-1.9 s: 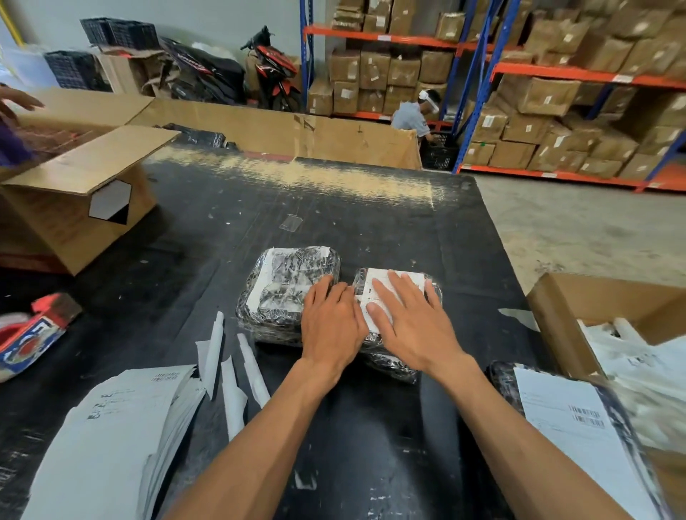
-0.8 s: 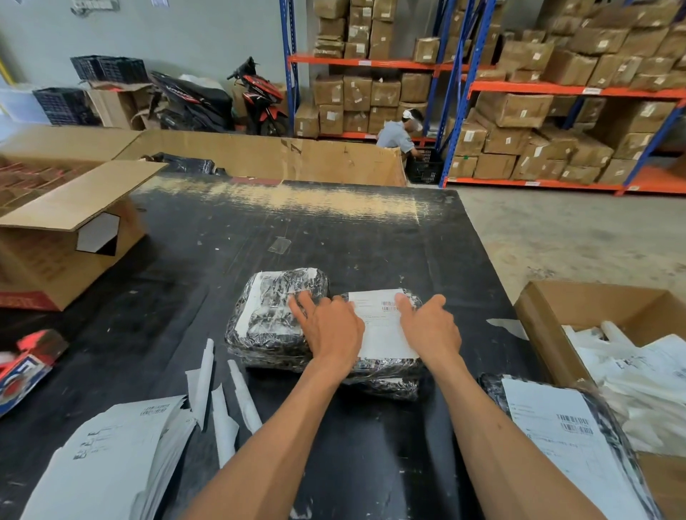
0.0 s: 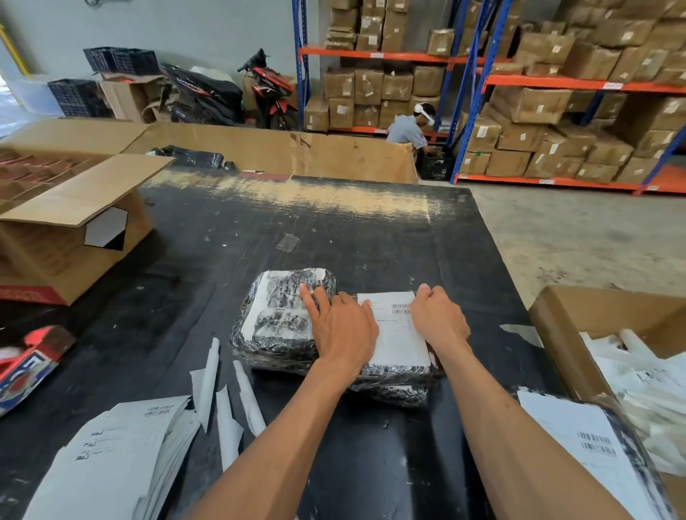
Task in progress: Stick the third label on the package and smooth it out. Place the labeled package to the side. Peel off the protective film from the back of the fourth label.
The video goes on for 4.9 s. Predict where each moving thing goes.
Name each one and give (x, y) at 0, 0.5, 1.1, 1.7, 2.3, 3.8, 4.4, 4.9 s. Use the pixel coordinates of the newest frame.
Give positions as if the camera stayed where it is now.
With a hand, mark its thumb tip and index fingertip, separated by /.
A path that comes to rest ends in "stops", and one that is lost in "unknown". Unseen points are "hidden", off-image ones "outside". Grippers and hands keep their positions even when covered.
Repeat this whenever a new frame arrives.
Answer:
black plastic-wrapped package with white label: (390, 336) (407, 322) (635, 445) (620, 480) (610, 462) stops
white shipping label: (103, 461) (103, 461) (103, 461) (103, 461) (103, 461) (232, 331) (326, 337) (354, 312)
left hand: (365, 302)/(343, 308) (375, 289)/(349, 270) (577, 364)/(526, 335) (576, 406)/(515, 404) (252, 362)/(254, 343) (252, 332)/(260, 283) (319, 276)/(335, 262) (350, 245)/(362, 263)
right hand: (428, 284)/(431, 297) (434, 284)/(429, 295) (653, 380)/(656, 398) (624, 418)/(664, 421) (307, 369)/(313, 373) (278, 291)/(270, 308) (343, 256)/(328, 275) (370, 239)/(355, 248)

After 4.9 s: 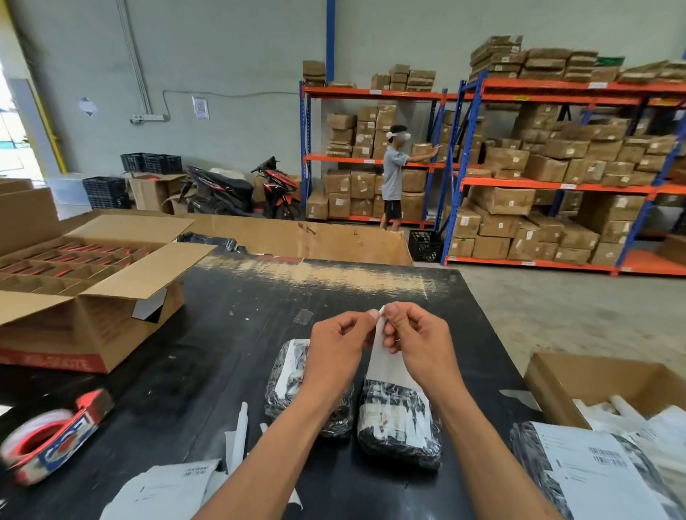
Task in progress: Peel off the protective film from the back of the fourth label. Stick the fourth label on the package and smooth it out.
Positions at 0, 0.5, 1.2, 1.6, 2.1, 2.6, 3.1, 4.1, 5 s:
white shipping label: (388, 354) (397, 363) (371, 315) (351, 304) (332, 293) (313, 270) (270, 249) (409, 344) (404, 396)
white label backing film: hidden hidden (363, 318) (365, 317) (379, 316) (408, 322) (236, 374) (224, 403) (224, 403)
left hand: (377, 311)/(385, 324) (380, 309)/(377, 336) (330, 284)/(337, 298) (308, 272)/(315, 286) (292, 256)/(297, 273) (264, 244)/(271, 248) (223, 212)/(229, 214) (419, 374)/(415, 359) (369, 404)/(379, 417)
right hand: (389, 307)/(379, 313) (390, 317)/(385, 325) (387, 326)/(388, 337) (400, 330)/(400, 340) (420, 334)/(419, 346) (444, 338)/(445, 364) (258, 354)/(265, 368) (443, 360)/(433, 362) (429, 409)/(428, 392)

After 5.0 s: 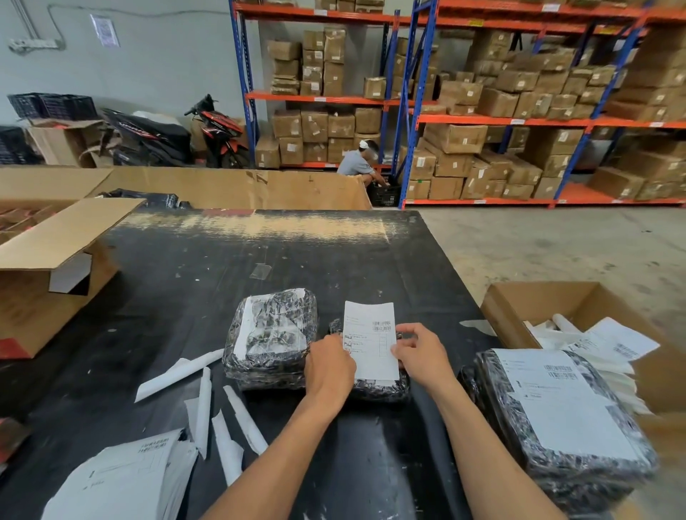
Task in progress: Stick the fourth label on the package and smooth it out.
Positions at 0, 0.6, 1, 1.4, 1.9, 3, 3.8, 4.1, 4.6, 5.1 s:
white shipping label: (371, 340) (369, 346) (368, 349) (367, 346) (371, 352) (371, 352) (371, 352) (371, 352) (371, 352) (374, 357)
left hand: (336, 353)/(347, 363) (335, 356)/(341, 356) (334, 380)/(342, 351) (350, 370)/(338, 343) (346, 364)/(338, 354) (344, 321)/(333, 317) (338, 315)/(344, 317) (341, 316)/(349, 324) (362, 333)/(341, 313) (351, 344)/(333, 328)
right hand: (396, 349)/(394, 333) (399, 347)/(397, 332) (396, 361)/(398, 329) (363, 359)/(358, 336) (361, 317)/(357, 317) (389, 318)/(405, 336) (394, 309)/(406, 323) (402, 313)/(398, 319) (392, 334)/(394, 317) (404, 345)/(403, 338)

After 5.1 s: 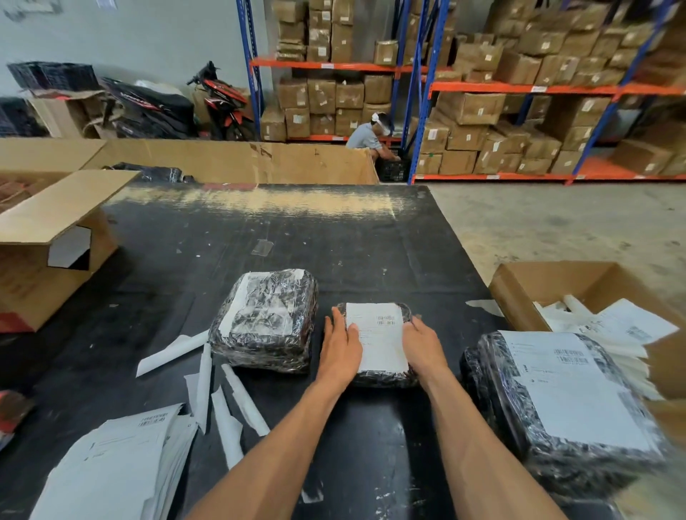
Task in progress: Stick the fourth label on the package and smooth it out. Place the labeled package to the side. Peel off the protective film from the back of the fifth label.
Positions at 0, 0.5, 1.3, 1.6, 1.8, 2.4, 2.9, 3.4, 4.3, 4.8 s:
small black plastic-wrapped package: (375, 343) (444, 271) (624, 392) (624, 391) (628, 391) (473, 369) stops
white shipping label: (376, 337) (438, 254) (590, 354) (590, 353) (590, 350) stops
white shipping label: (105, 464) (105, 464) (105, 464) (105, 464) (105, 464) (105, 464) (105, 464) (106, 466) (183, 308) (206, 282)
left hand: (352, 324)/(334, 307) (408, 232)/(387, 205) (568, 331)/(496, 320) (558, 330)/(500, 327) (563, 328)/(515, 325) (451, 287)/(418, 279) (122, 399)/(120, 385) (135, 482)/(104, 435) (198, 318)/(205, 296) (218, 292)/(226, 273)
right hand: (407, 325)/(406, 318) (462, 242)/(458, 257) (604, 333)/(606, 339) (608, 331)/(614, 331) (610, 329)/(617, 329) (508, 274)/(536, 252) (185, 398)/(211, 408) (172, 435)/(178, 441) (216, 307)/(218, 315) (238, 279)/(224, 284)

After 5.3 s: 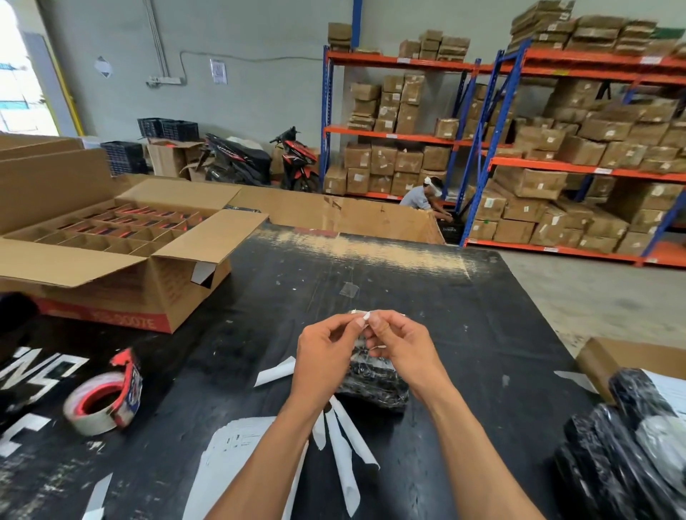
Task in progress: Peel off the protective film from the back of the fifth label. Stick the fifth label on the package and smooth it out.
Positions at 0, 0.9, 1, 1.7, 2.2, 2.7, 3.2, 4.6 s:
white shipping label: (363, 318) (357, 310) (350, 304) (332, 272) (323, 230) (334, 234) (335, 268) (374, 327)
white label backing film: hidden (343, 311) (342, 307) (359, 304) (394, 302) (293, 349) hidden (281, 367)
left hand: (360, 318)/(367, 314) (313, 290)/(319, 298) (305, 282)/(311, 293) (287, 234)/(292, 248) (270, 193)/(274, 202) (284, 197)/(289, 204) (319, 269)/(318, 272) (353, 318)/(353, 313)
right hand: (370, 317)/(361, 319) (366, 317)/(362, 326) (368, 318)/(364, 326) (395, 323)/(391, 333) (427, 322)/(424, 340) (319, 336)/(323, 352) (374, 277)/(347, 311) (399, 341)/(402, 326)

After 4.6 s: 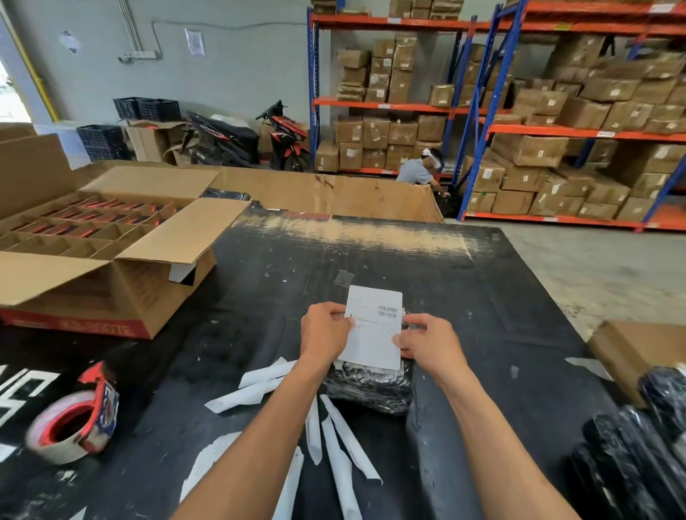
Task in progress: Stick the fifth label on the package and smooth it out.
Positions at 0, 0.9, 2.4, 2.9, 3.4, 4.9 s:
black plastic-wrapped square package: (370, 356) (370, 356) (370, 356) (370, 356) (370, 356) (523, 488)
white shipping label: (371, 327) (372, 333) (371, 340) (372, 341) (372, 341) (519, 472)
left hand: (347, 317)/(347, 311) (348, 333)/(345, 317) (347, 328)/(342, 313) (338, 312)/(334, 315) (337, 300)/(334, 315) (501, 464)/(470, 421)
right hand: (399, 341)/(402, 323) (400, 346)/(400, 327) (404, 331)/(415, 311) (384, 308)/(415, 323) (395, 297)/(411, 316) (556, 468)/(589, 460)

